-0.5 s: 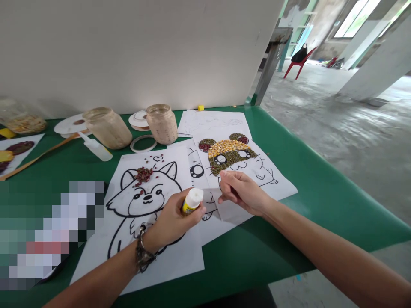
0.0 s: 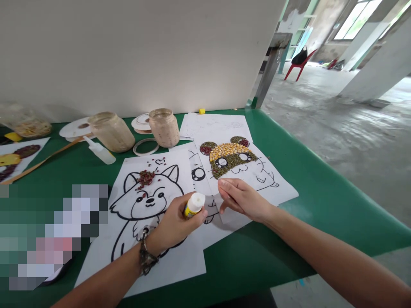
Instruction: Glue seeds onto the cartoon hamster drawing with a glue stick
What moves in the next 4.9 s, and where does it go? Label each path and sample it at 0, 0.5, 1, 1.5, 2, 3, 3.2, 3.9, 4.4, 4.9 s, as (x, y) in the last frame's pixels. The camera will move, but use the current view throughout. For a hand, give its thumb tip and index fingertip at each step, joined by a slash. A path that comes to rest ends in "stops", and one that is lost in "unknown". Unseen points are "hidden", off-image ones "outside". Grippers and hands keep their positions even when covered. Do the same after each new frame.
yellow and white glue stick: (194, 205) (192, 196) (188, 190) (183, 190) (196, 190) (179, 141) (201, 149) (16, 192) (40, 179) (67, 183)
left hand: (207, 211)/(201, 215) (199, 195)/(202, 188) (195, 193)/(198, 190) (191, 193)/(193, 190) (199, 196)/(200, 190) (184, 142)/(181, 132) (196, 148)/(199, 136) (31, 190)/(40, 181) (50, 178)/(60, 174) (75, 181)/(80, 177)
right hand: (217, 178)/(230, 200) (229, 167)/(237, 184) (233, 158)/(238, 168) (218, 134)/(233, 158) (224, 145)/(230, 167) (222, 147)/(214, 156) (213, 156)/(190, 153) (158, 172)/(162, 178) (148, 169)/(140, 170) (148, 171)/(145, 171)

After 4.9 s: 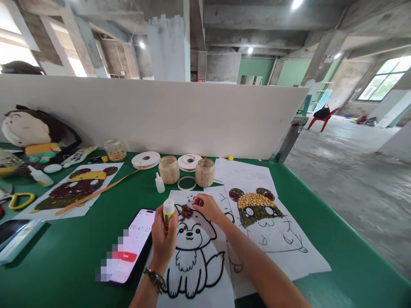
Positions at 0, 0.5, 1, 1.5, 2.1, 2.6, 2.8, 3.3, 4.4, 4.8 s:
yellow and white glue stick: (169, 213) (176, 184) (193, 166) (187, 164) (184, 164) (188, 165) (195, 170) (223, 188) (226, 192) (226, 191)
left hand: (174, 213)/(173, 210) (183, 185)/(185, 180) (198, 167)/(200, 161) (193, 167)/(197, 161) (190, 165)/(193, 162) (195, 167)/(197, 163) (204, 174)/(204, 169) (234, 194)/(232, 192) (236, 198)/(235, 202) (237, 198)/(232, 201)
right hand: (193, 208)/(192, 208) (198, 198)/(197, 200) (200, 202)/(200, 201) (198, 201)/(200, 200) (198, 200)/(195, 201) (199, 206)/(198, 209) (201, 199)/(201, 201) (247, 178)/(247, 180) (241, 190)/(236, 184) (243, 189)/(239, 185)

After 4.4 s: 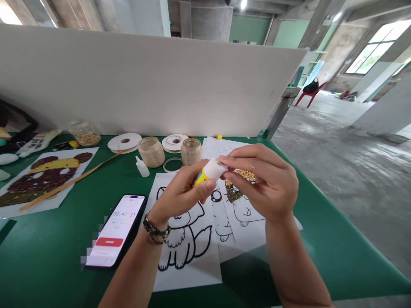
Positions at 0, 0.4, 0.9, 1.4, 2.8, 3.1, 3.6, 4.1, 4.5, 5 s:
yellow and white glue stick: (207, 174) (208, 172) (205, 165) (202, 165) (205, 189) (230, 228) (245, 254) stops
small green seed: (219, 160) (222, 160) (222, 158) (224, 157) (251, 183) (247, 194) (241, 196) stops
left hand: (218, 181)/(219, 184) (219, 180)/(215, 183) (217, 166)/(207, 162) (214, 165)/(205, 162) (215, 188)/(219, 190) (239, 232)/(236, 238) (254, 263)/(245, 256) (253, 263)/(243, 255) (253, 264)/(242, 256) (251, 260)/(242, 254)
right hand: (225, 170)/(217, 164) (226, 169)/(221, 166) (226, 163)/(221, 158) (226, 162)/(225, 154) (254, 187)/(250, 186) (250, 197)/(246, 198) (243, 196)/(241, 199) stops

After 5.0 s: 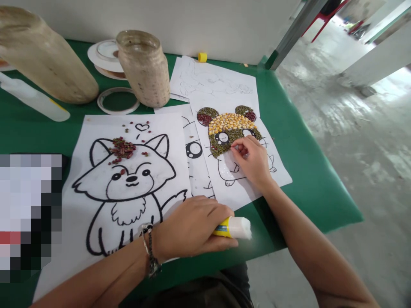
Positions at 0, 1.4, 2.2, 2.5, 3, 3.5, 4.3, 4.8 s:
yellow and white glue stick: (230, 228) (213, 217) (209, 225) (207, 220) (209, 216) (206, 214) (204, 209) (201, 211)
small green seed: hidden hidden hidden (160, 148) (164, 154) (207, 182) (211, 200) (208, 201)
left hand: (243, 246)/(226, 225) (227, 234)/(215, 230) (219, 245)/(210, 240) (220, 237)/(214, 234) (224, 232)/(212, 231) (226, 232)/(210, 229) (216, 224)/(209, 224) (215, 229)/(205, 228)
right hand: (235, 149)/(233, 150) (231, 155)/(239, 172) (145, 154)/(146, 159) (162, 151)/(160, 152) (163, 153)/(166, 160) (212, 178)/(207, 185) (219, 217)/(209, 203) (213, 220)/(208, 207)

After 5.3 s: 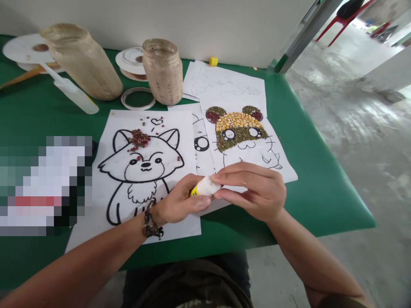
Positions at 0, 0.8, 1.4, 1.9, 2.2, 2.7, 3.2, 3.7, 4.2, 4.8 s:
yellow and white glue stick: (204, 187) (204, 189) (203, 186) (202, 180) (201, 179) (204, 181) (205, 181) (205, 181) (204, 181) (198, 203)
small green seed: (211, 179) (213, 181) (215, 180) (216, 181) (230, 166) (226, 152) (224, 151) (223, 150) hidden hidden
left hand: (218, 200)/(206, 205) (218, 201)/(206, 205) (220, 195)/(205, 200) (218, 188)/(209, 194) (217, 185)/(208, 192) (215, 189)/(205, 195) (217, 190)/(209, 198) (217, 189)/(207, 197) (218, 189)/(208, 197) (214, 210)/(201, 217)
right hand: (214, 192)/(212, 184) (214, 194)/(214, 188) (214, 188)/(213, 185) (217, 184)/(216, 183) (235, 170)/(231, 168) (231, 152)/(227, 154) (227, 152)/(225, 155) (226, 151)/(225, 152) (234, 145)/(235, 148) (159, 137)/(163, 139)

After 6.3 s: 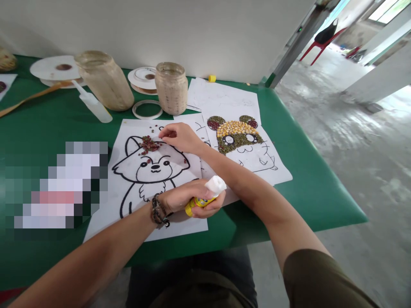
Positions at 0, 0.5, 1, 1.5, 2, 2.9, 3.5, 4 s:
yellow and white glue stick: (206, 195) (207, 196) (207, 195) (208, 195) (208, 195) (208, 195) (214, 197) (212, 177)
small green seed: hidden hidden hidden hidden hidden hidden (196, 158) (225, 151)
left hand: (220, 196)/(208, 209) (221, 197)/(209, 210) (221, 197)/(208, 209) (222, 196)/(211, 209) (221, 196)/(209, 209) (221, 196)/(209, 208) (230, 205)/(214, 212) (231, 193)/(217, 192)
right hand: (163, 138)/(160, 139) (170, 134)/(166, 135) (157, 142)/(152, 145) (158, 144)/(154, 148) (165, 136)/(160, 140) (194, 147)/(192, 139) (201, 163)/(196, 161) (225, 154)/(224, 154)

